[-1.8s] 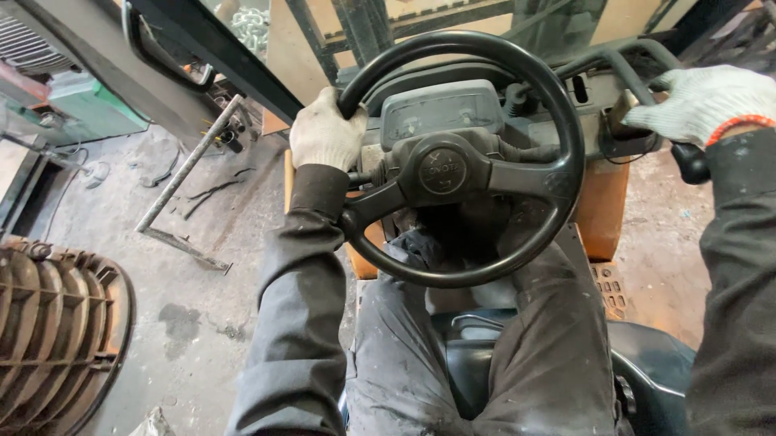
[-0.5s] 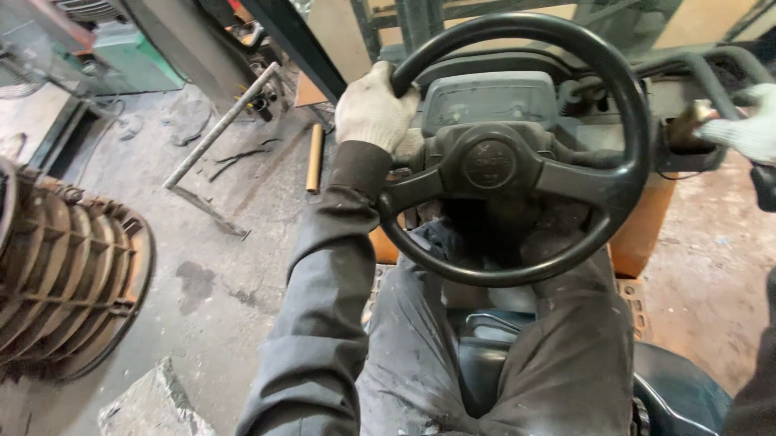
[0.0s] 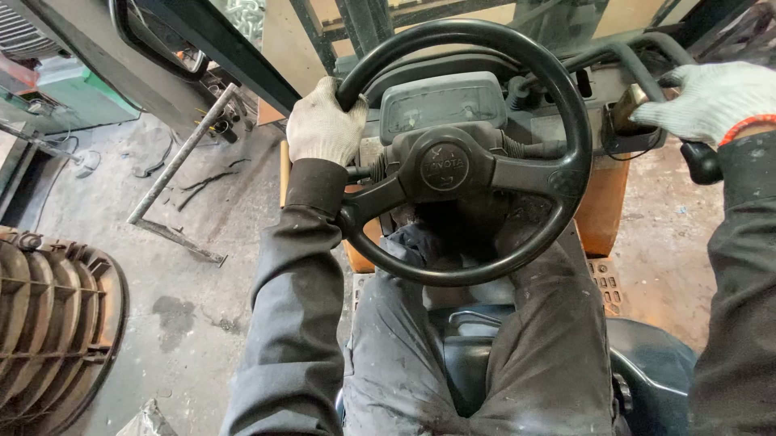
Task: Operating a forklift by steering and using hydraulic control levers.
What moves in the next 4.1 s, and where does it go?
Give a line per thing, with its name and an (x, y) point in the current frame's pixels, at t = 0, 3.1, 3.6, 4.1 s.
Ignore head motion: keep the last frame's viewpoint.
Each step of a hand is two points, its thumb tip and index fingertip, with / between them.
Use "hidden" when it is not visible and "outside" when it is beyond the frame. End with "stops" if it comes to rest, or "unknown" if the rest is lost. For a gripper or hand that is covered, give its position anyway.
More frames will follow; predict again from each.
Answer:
black-knobbed hydraulic control lever: (657, 98) hidden hidden (662, 81)

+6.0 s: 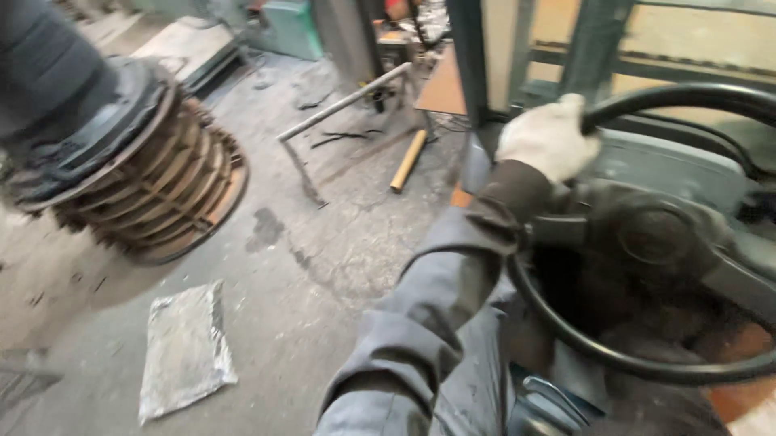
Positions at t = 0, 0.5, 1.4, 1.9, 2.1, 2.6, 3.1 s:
black steering wheel: (655, 233) (658, 239) (640, 235) (624, 232) (616, 229) (610, 228) (627, 232)

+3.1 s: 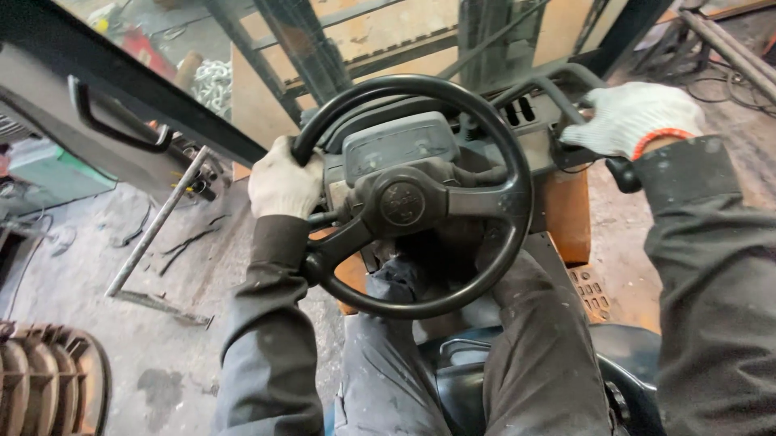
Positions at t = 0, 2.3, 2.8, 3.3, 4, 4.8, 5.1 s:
black-knobbed hydraulic control lever: (578, 121) hidden hidden hidden (593, 106) stops

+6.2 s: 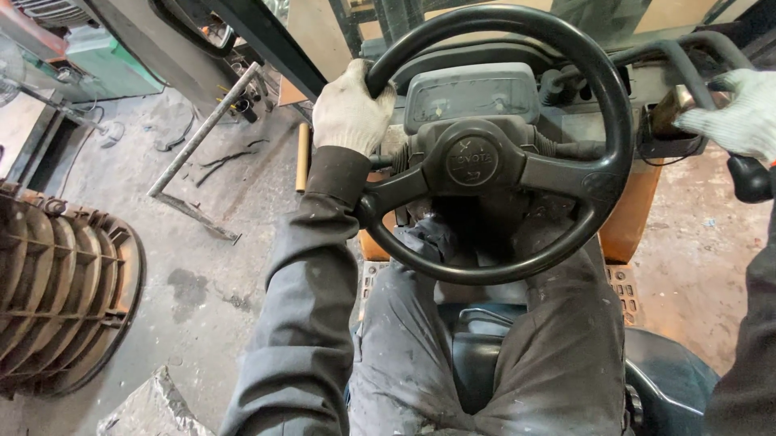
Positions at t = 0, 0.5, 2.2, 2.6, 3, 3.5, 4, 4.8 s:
black steering wheel: (475, 159) (472, 160) (451, 171) (463, 176) (457, 174) (421, 173) (446, 146) (453, 142)
black-knobbed hydraulic control lever: (704, 102) (696, 109) hidden hidden (687, 121) (647, 102) (641, 88) (665, 97)
left hand: (389, 85)/(370, 78) (392, 84)/(376, 79) (555, 109)/(559, 94) (476, 282)/(453, 254) (387, 222)/(347, 178) (340, 157)/(302, 140) (528, 63)/(530, 31) (614, 123)/(636, 91)

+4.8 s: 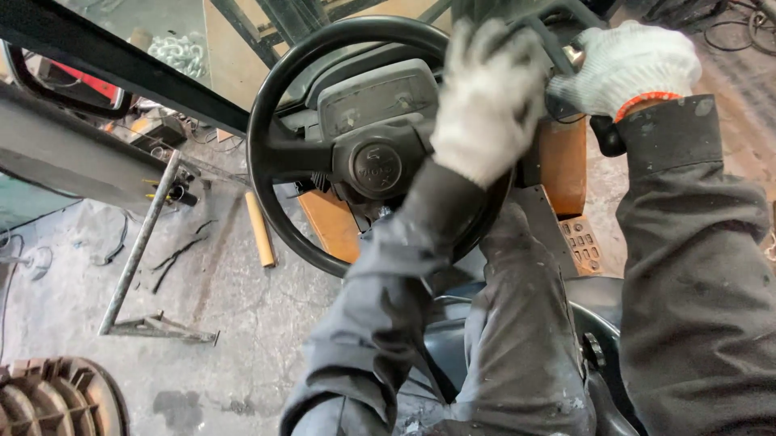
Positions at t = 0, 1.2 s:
black steering wheel: (377, 162) (385, 137)
black-knobbed hydraulic control lever: (566, 69) (551, 41)
left hand: (526, 113)/(537, 78) (490, 59)/(500, 38)
right hand: (551, 86)/(587, 56) (563, 56)/(583, 45)

